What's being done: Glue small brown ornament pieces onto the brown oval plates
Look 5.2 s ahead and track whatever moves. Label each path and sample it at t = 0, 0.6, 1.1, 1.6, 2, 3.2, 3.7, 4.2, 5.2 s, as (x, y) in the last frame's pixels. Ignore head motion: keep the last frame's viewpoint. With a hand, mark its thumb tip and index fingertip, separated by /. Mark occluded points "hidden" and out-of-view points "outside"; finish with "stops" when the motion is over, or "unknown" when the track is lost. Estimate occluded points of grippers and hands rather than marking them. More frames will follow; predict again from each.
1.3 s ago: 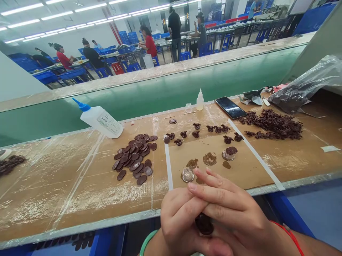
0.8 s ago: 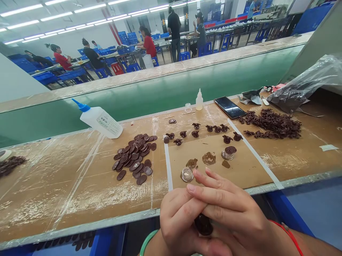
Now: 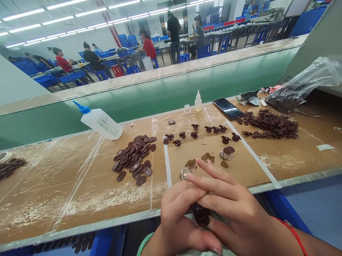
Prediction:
brown horse ornament on oval base: (201, 215) (200, 196) (168, 158) (164, 155) stops
brown oval plate: hidden hidden hidden hidden (139, 184) hidden hidden (183, 199) hidden
small brown horse ornament piece: hidden hidden hidden (252, 134) (242, 137) hidden hidden hidden hidden
left hand: outside/(211, 191) (190, 184)/(189, 204) (164, 157)/(164, 162) (132, 159)/(128, 153) (133, 183)/(135, 182) (202, 212)/(200, 209) (227, 255)/(230, 247) (182, 200)/(179, 199) outside/(210, 217)
right hand: (210, 206)/(192, 205) (207, 196)/(195, 175) (257, 162)/(251, 159) (256, 137)/(252, 136) (237, 135)/(244, 137) unknown

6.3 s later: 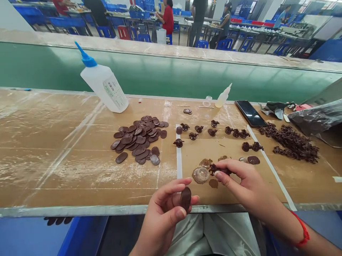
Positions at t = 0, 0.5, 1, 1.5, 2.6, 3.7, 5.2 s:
brown oval plate: (185, 198) (182, 197) (181, 196) (179, 194) (175, 195) stops
small brown horse ornament piece: (219, 170) (215, 171) (214, 172) (214, 171) (213, 170) (214, 169) (209, 166)
left hand: (189, 211)/(181, 189) (185, 210)/(180, 187) (186, 209)/(181, 186) (184, 204)/(179, 184) (181, 206)/(177, 185) (182, 204)/(177, 184) (183, 203)/(179, 184)

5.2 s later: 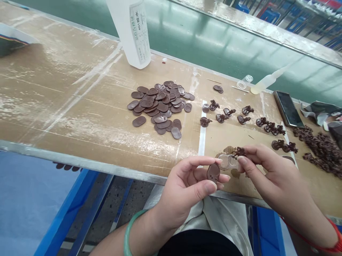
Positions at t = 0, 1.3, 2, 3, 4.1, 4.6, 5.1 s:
brown oval plate: (213, 173) outside (293, 246) (272, 237) (279, 242) (274, 240) (277, 246)
small brown horse ornament piece: (240, 151) (329, 225) (330, 190) (283, 233) (294, 244) (287, 240) (289, 245)
right hand: (242, 157)/(237, 158) (320, 209)/(332, 242) (333, 190)/(309, 192) (282, 237)/(282, 247) outside outside outside

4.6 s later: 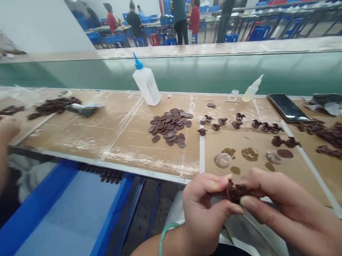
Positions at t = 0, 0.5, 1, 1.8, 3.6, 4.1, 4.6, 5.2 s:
brown oval plate: (231, 192) (234, 196) (248, 199) (256, 201) (265, 211) (264, 206) (267, 207) (269, 207)
small brown horse ornament piece: (239, 191) (241, 195) (255, 198) (264, 200) (272, 208) (270, 204) (273, 205) (274, 205)
left hand: (248, 212)/(228, 192) (253, 218)/(233, 196) (268, 226)/(249, 196) (282, 227)/(263, 199) (299, 245)/(263, 208) (292, 227)/(270, 203) (291, 225)/(272, 205) (288, 224)/(272, 207)
right hand: (238, 203)/(247, 212) (242, 201)/(248, 216) (257, 205)/(266, 222) (264, 205)/(273, 224) unknown

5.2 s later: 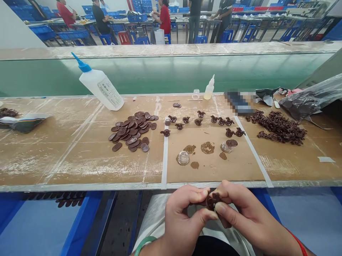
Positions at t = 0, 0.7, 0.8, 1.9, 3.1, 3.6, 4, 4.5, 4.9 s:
brown oval plate: (211, 202) (213, 206) (214, 207) (211, 192) (213, 200) (202, 188) (197, 192) (203, 194) (205, 199)
small brown horse ornament piece: (215, 199) (217, 202) (218, 203) (215, 188) (217, 197) (204, 184) (199, 189) (206, 192) (206, 191)
left hand: (222, 215)/(212, 201) (230, 220)/(216, 208) (230, 220)/(216, 207) (218, 205)/(209, 185) (225, 215)/(213, 202) (210, 194)/(201, 189) (206, 191)/(198, 186) (210, 202)/(199, 195) (213, 212)/(201, 197)
right hand: (217, 203)/(222, 217) (220, 206)/(227, 222) (220, 207)/(227, 222) (216, 191)/(216, 205) (217, 202)/(228, 220) (210, 188)/(202, 194) (211, 200)/(192, 185) (216, 195)/(195, 183) (217, 192)/(203, 194)

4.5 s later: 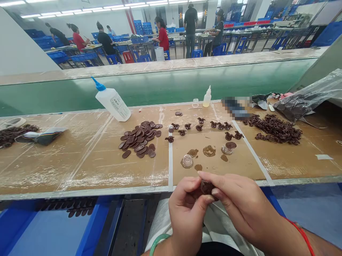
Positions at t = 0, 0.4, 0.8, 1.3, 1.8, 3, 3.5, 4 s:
brown oval plate: (206, 188) (207, 190) (205, 189) (208, 190) (213, 191) (214, 195) (211, 191) (210, 204)
small brown horse ornament piece: (208, 186) (208, 184) (207, 184) (207, 184) (212, 185) (218, 178) (233, 166) (208, 167)
left hand: (213, 195)/(203, 188) (215, 201)/(204, 189) (213, 196)/(202, 189) (214, 195)/(204, 190) (215, 201)/(206, 188) (215, 211)/(208, 189) (213, 207)/(207, 185) (219, 217)/(212, 196)
right hand: (217, 188)/(198, 179) (218, 185)/(205, 186) (219, 196)/(200, 179) (216, 189)/(201, 177) (224, 193)/(209, 179) (225, 177)/(220, 179) (231, 167)/(226, 166) (211, 166)/(205, 164)

